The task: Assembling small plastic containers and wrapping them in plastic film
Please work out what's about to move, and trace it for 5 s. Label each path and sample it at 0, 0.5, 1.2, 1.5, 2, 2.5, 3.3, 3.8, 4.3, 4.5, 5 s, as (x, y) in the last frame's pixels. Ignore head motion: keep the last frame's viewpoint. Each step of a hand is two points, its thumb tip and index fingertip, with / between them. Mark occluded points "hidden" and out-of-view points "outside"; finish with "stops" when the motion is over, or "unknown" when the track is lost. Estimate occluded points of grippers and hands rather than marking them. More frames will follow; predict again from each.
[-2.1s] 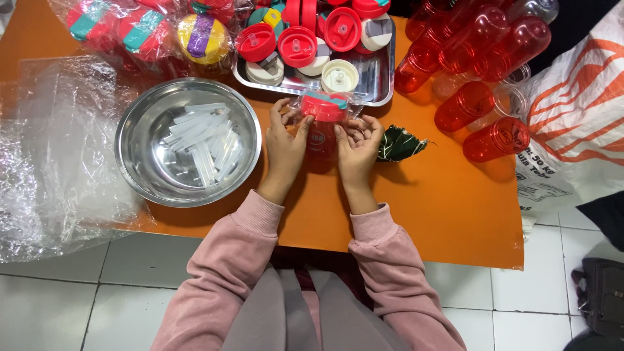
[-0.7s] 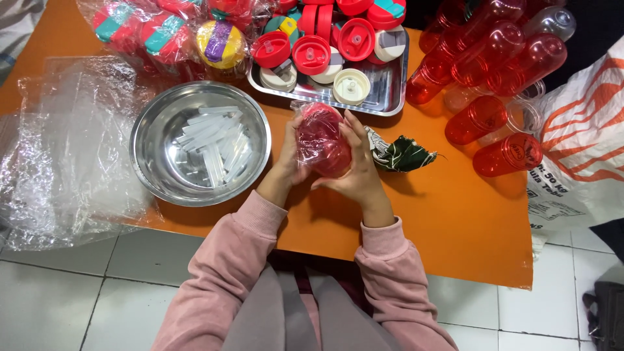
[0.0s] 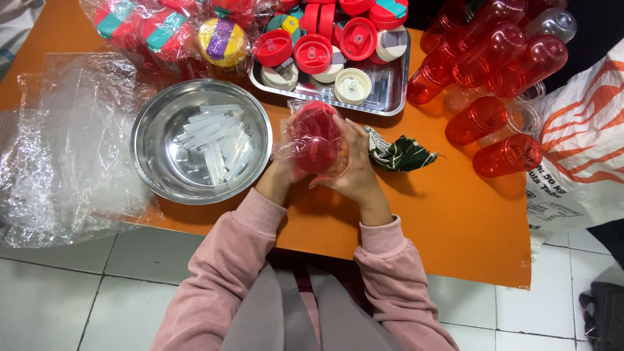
plastic-wrapped red bottle with red and teal lid: (317, 138) (321, 141) (318, 143) (322, 143) (281, 119) (205, 75) outside outside outside outside outside
left hand: (297, 115)/(317, 119) (305, 115)/(324, 123) (305, 119)/(312, 127) (304, 114)/(326, 126) (239, 134)/(246, 123) (203, 136)/(173, 41) outside outside outside outside outside
right hand: (308, 191)/(338, 119) (314, 155)/(341, 121) (307, 158)/(327, 130) (304, 158)/(325, 128) (255, 152)/(287, 92) (183, 112)/(194, 34) outside outside outside stops

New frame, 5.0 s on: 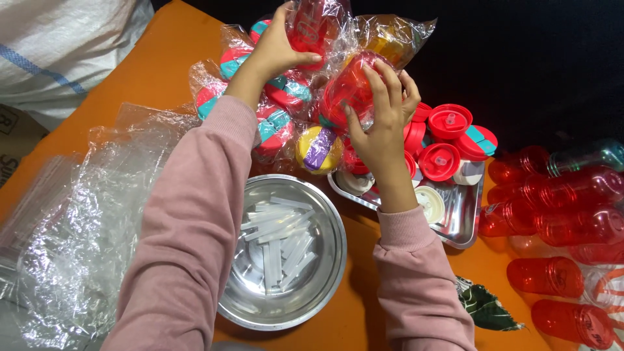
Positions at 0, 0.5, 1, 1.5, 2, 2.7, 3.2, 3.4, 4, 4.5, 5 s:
red translucent bottle without lid: (545, 277) (545, 277) (545, 277) (545, 277) (545, 277) (534, 270) (515, 279) (475, 260) (417, 241) (408, 247) (401, 236)
green and white patterned cloth: (485, 307) (485, 307) (485, 307) (485, 307) (485, 307) (485, 307) (485, 307) (485, 307) (456, 303) (480, 296) (445, 285)
left hand: (321, 60)/(290, 1) (280, 51)/outside (324, 126)/(318, 82) (465, 286)/(479, 263) (518, 306)/(526, 290) (515, 298)/(523, 257) (530, 319)/(533, 272) (522, 312)/(507, 260) (458, 273)/(433, 237) (433, 259)/(426, 237) (407, 249)/(421, 254)
right hand: (349, 104)/(366, 70) (356, 116)/(379, 80) (416, 222)/(433, 199) (491, 297)/(501, 290) (556, 319)/(567, 311) (543, 304)/(551, 300) (559, 334)/(579, 340) (554, 344)/(588, 347) (432, 306)/(435, 287) (482, 310)/(502, 297) (421, 307)/(424, 293)

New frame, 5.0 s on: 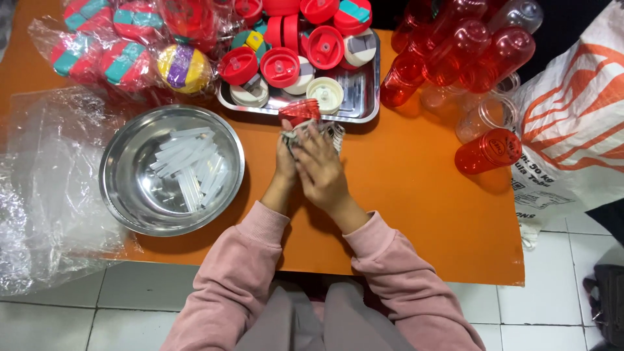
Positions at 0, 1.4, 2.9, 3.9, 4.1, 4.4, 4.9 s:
red translucent bottle without lid: (303, 125) (313, 131) (311, 143) (312, 140) (311, 145) (304, 130) (305, 139)
green and white patterned cloth: (314, 137) (318, 143) (321, 150) (317, 153) (324, 153) (314, 155) (311, 154)
left hand: (286, 124)/(306, 126) (297, 132)/(311, 115) (293, 128)/(318, 115) (291, 129)/(311, 129) (289, 127)/(313, 118) (278, 124)/(300, 113) (282, 129)/(307, 113)
right hand: (295, 162)/(292, 148) (311, 165)/(310, 140) (320, 170)/(316, 141) (308, 176)/(310, 151) (322, 175)/(324, 138) (305, 171)/(312, 149) (306, 174)/(310, 147)

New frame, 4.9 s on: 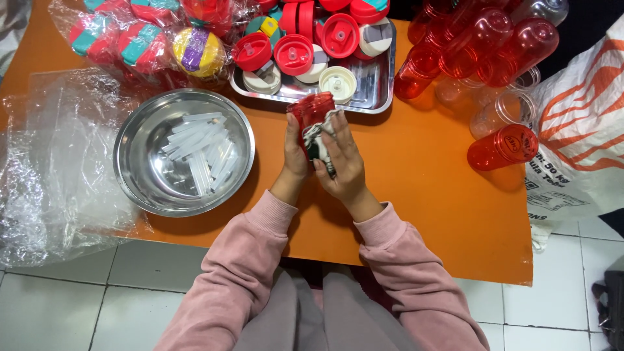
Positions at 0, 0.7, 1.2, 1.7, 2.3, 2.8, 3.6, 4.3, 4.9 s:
red translucent bottle without lid: (315, 125) (316, 128) (309, 124) (315, 131) (314, 133) (299, 113) (306, 119) (323, 110) (320, 126)
green and white patterned cloth: (321, 139) (319, 145) (319, 145) (330, 147) (327, 147) (310, 140) (327, 142) (350, 138) (328, 137)
left hand: (293, 113)/(319, 98) (302, 117)/(321, 100) (279, 110)/(312, 95) (287, 112)/(319, 98) (284, 109)/(319, 103) (276, 107)/(308, 103) (280, 104)/(316, 102) (298, 111)/(304, 90) (307, 120)/(314, 98)
right hand: (315, 160)/(320, 133) (309, 169)/(315, 139) (310, 166)/(318, 137) (328, 165)/(338, 125) (326, 167)/(333, 128) (309, 158)/(298, 142) (325, 156)/(338, 128) (345, 152)/(365, 122) (323, 162)/(317, 138)

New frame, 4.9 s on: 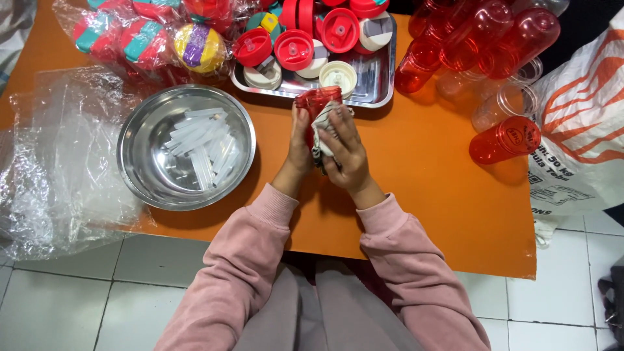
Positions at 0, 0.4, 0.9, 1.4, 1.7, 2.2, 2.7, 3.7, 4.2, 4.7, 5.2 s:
red translucent bottle without lid: (320, 119) (321, 118) (316, 119) (323, 122) (318, 121) (321, 121) (310, 114) (320, 119) (301, 108) (299, 103) (327, 122)
green and white patterned cloth: (328, 130) (323, 133) (328, 139) (322, 136) (320, 138) (319, 141) (316, 143) (332, 142) (323, 140) (335, 147) (347, 130)
left hand: (307, 113)/(313, 91) (313, 112)/(318, 94) (299, 105)/(323, 95) (311, 107)/(329, 93) (295, 102)/(323, 89) (297, 107)/(334, 98) (287, 97)/(320, 88) (297, 103)/(328, 96) (276, 101)/(311, 91) (279, 98)/(280, 83) (316, 119)/(322, 88)
right hand: (323, 154)/(317, 130) (317, 152)/(315, 131) (319, 162)/(335, 117) (319, 148)/(321, 121) (316, 149)/(330, 111) (305, 156)/(321, 124) (308, 154)/(319, 125) (337, 151)/(343, 111) (319, 147)/(333, 117) (344, 147)/(353, 126) (351, 132)/(347, 116)

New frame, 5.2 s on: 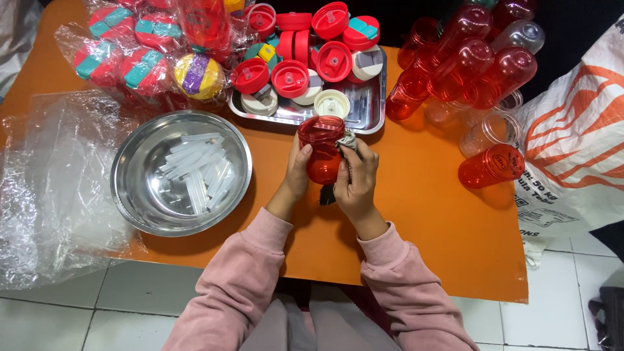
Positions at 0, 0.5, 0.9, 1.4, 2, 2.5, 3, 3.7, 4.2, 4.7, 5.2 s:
red translucent bottle without lid: (322, 149) (326, 150) (327, 151) (327, 151) (327, 149) (321, 151) (318, 155) (328, 156) (323, 161) stops
left hand: (311, 147)/(317, 117) (319, 148)/(315, 117) (324, 151)/(315, 119) (336, 155)/(316, 118) (320, 152)/(314, 118) (319, 155)/(308, 115) (302, 148)/(309, 127) (322, 152)/(320, 122) (305, 150)/(315, 118) (315, 151)/(315, 120) (324, 149)/(315, 120)
right hand: (345, 160)/(341, 145) (350, 155)/(344, 141) (351, 156)/(341, 146) (349, 156)/(338, 146) (350, 156)/(340, 145) (340, 164)/(331, 154) (336, 164)/(327, 154) (349, 160)/(341, 150) (353, 155)/(342, 144) (353, 157)/(347, 147) (342, 160)/(334, 152)

